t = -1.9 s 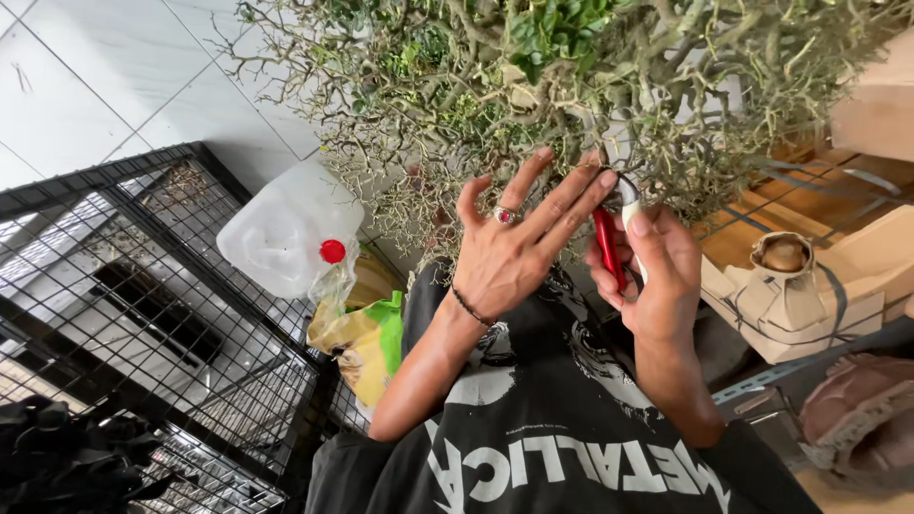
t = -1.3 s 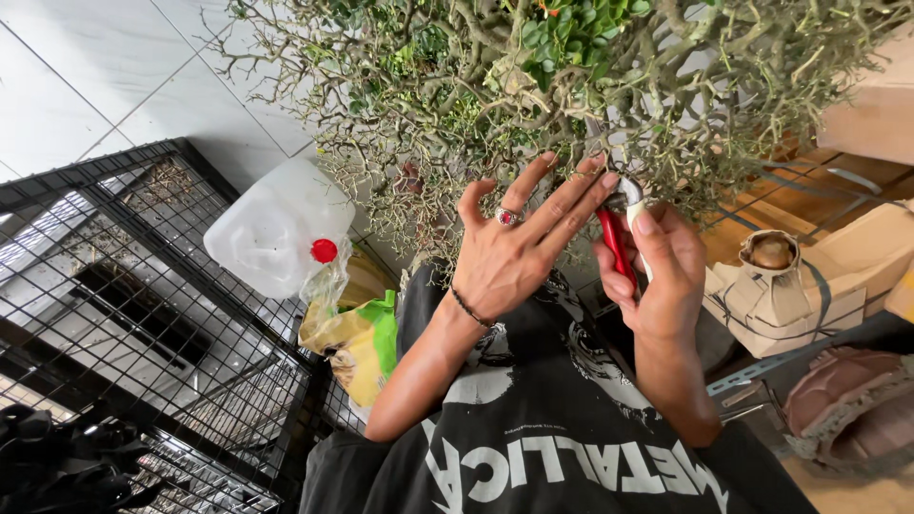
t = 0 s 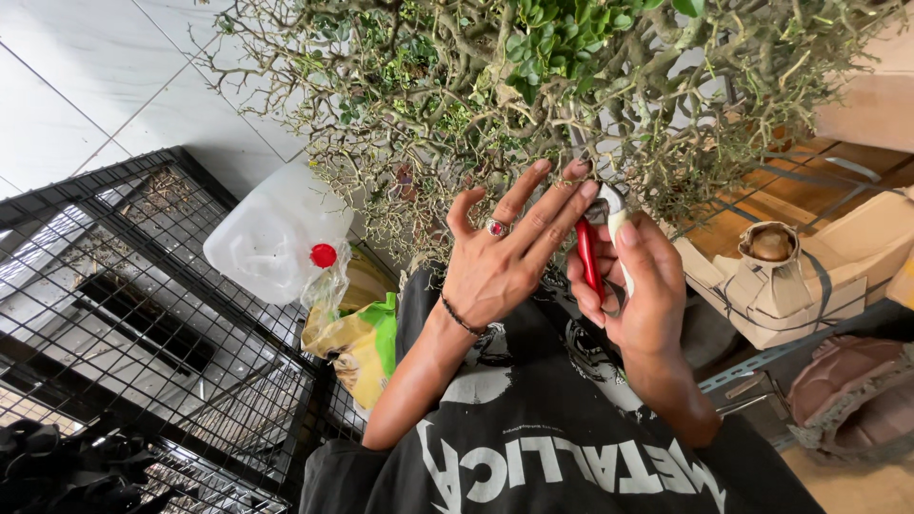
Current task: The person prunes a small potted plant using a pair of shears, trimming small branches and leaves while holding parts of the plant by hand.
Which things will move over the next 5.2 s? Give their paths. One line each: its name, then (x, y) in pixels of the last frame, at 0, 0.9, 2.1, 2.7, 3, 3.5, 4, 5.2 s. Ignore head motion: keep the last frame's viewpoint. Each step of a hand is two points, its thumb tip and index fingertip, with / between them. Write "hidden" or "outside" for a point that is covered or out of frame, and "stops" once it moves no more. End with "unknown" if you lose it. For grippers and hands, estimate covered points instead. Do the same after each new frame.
pruning shears with red and white handles: (600, 217) (785, 215) (674, 112) (760, 232) (801, 376) (843, 347) (824, 326) (581, 342)
left hand: (535, 228)/(596, 195) (517, 255)/(566, 218) (329, 319)/(349, 304) (472, 238)/(459, 227) (510, 176)/(495, 165) (519, 166)/(511, 161) (516, 183)/(517, 180) (390, 334)/(378, 324)
right hand: (631, 238)/(604, 246) (765, 252)/(805, 190) (669, 141)/(723, 123) (738, 277)/(801, 237) (802, 416)/(821, 373) (855, 380)/(850, 353) (839, 356)/(833, 330) (586, 343)/(580, 340)

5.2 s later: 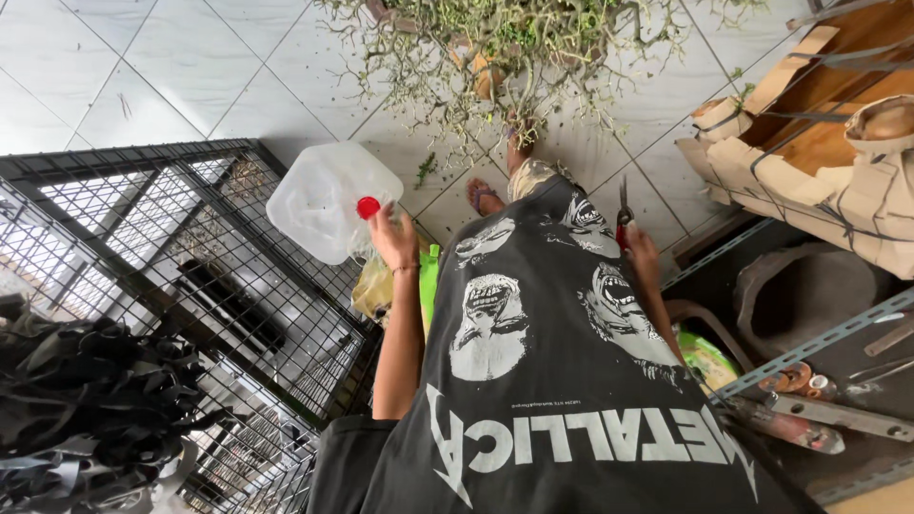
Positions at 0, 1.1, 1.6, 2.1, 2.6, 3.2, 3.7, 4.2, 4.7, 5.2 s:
pruning shears with red and white handles: (626, 223) (626, 222) (630, 226) (636, 237) (689, 196) outside outside outside outside outside
left hand: (405, 214)/(392, 198) (502, 132)/(488, 113) (486, 139)/(490, 123) (445, 210)/(441, 201) (383, 239)/(376, 243) outside outside outside outside outside
right hand: (630, 219)/(625, 225) (622, 229)/(627, 227) (625, 231)/(631, 227) (630, 241)/(638, 241) (687, 200)/(672, 223) outside outside outside outside outside

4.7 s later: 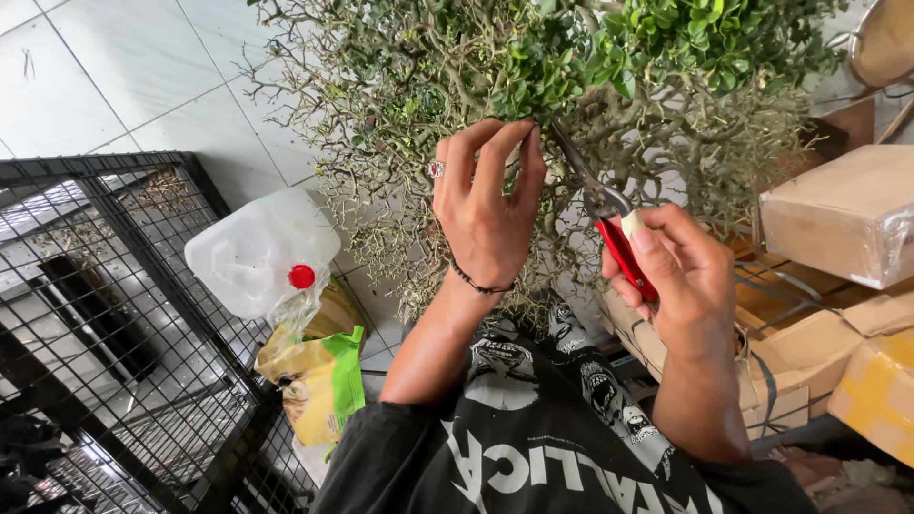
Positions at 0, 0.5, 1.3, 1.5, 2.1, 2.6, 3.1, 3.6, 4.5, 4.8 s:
pruning shears with red and white handles: (611, 213) (616, 215) (599, 214) (598, 210) (601, 209) (650, 195) (645, 191) (636, 183) (651, 179) (625, 184)
left hand: (526, 140)/(528, 132) (517, 158)/(520, 152) (510, 133)/(524, 121) (511, 134)/(523, 123) (506, 136)/(521, 127) (523, 147)/(498, 137) (519, 140)/(504, 129) (517, 138)/(507, 124) (535, 135)/(509, 107) (519, 129)/(517, 118)
right hand: (641, 241)/(612, 241) (643, 243)/(622, 249) (620, 246)/(601, 253) (617, 241)/(597, 248) (617, 235)/(602, 228) (653, 224)/(671, 191) (646, 220)/(666, 186) (642, 209)/(660, 179) (646, 204)/(672, 172) (620, 218)/(650, 188)

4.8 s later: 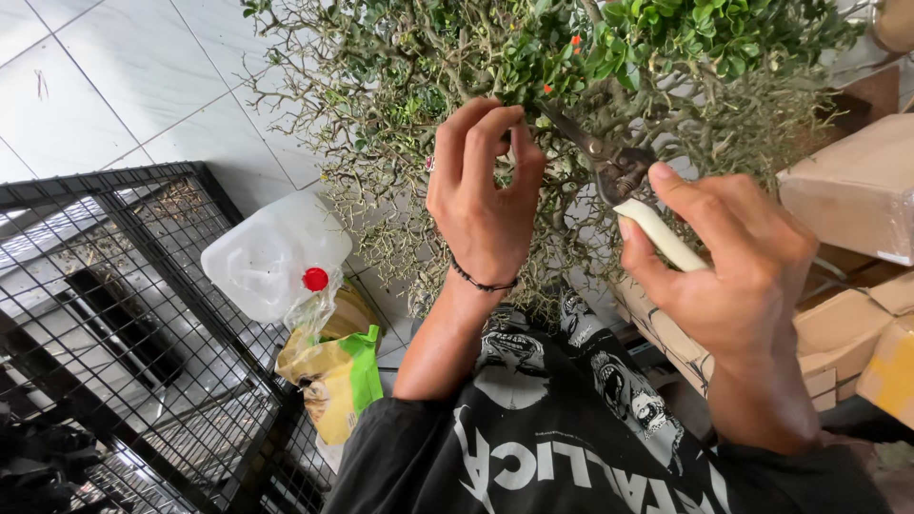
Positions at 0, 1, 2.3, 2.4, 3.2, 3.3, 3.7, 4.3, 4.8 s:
pruning shears with red and white handles: (631, 181) (634, 187) (611, 168) (610, 168) (608, 164) stops
left hand: (519, 130)/(517, 121) (544, 119)/(510, 97) (510, 127)/(507, 118) stops
right hand: (627, 216)/(657, 184) (631, 220)/(655, 192) (606, 205)/(634, 172) (606, 203)/(631, 170) (612, 195)/(628, 169) (611, 195)/(626, 171) (607, 201)/(643, 169) (615, 194)/(640, 167) (613, 190)/(630, 165)

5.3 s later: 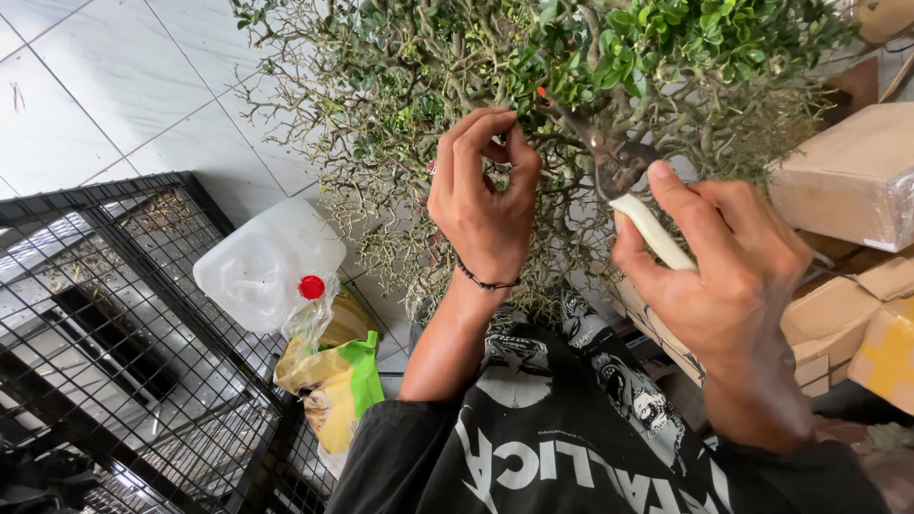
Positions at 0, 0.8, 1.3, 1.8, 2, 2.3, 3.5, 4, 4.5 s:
pruning shears with red and white handles: (631, 174) (641, 191) (644, 183) (636, 177) (639, 187) (644, 180) (631, 182) (622, 178) (631, 178)
right hand: (629, 210)/(655, 180) (649, 220)/(650, 188) (655, 210)/(643, 192) (646, 202)/(638, 192) (649, 211)/(643, 202) (635, 218)/(668, 181) (629, 216)/(651, 184) (627, 207)/(638, 181) (630, 219)/(661, 183)

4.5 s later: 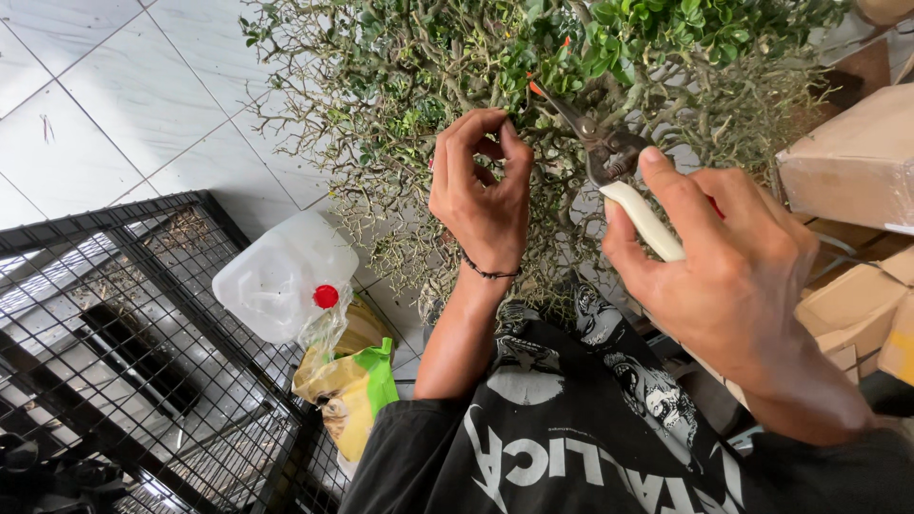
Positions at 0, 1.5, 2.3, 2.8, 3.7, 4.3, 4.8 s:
pruning shears with red and white handles: (620, 163) (660, 204) (674, 213) (628, 154) (643, 155) (628, 133) (616, 114)
left hand: (508, 132)/(501, 126) (526, 118)/(501, 94) (522, 127)/(517, 116) (525, 132)/(516, 124) stops
right hand: (622, 203)/(648, 165) (661, 244)/(683, 210) (668, 251)/(696, 217) (625, 183)/(651, 151) (647, 183)/(651, 159) unknown

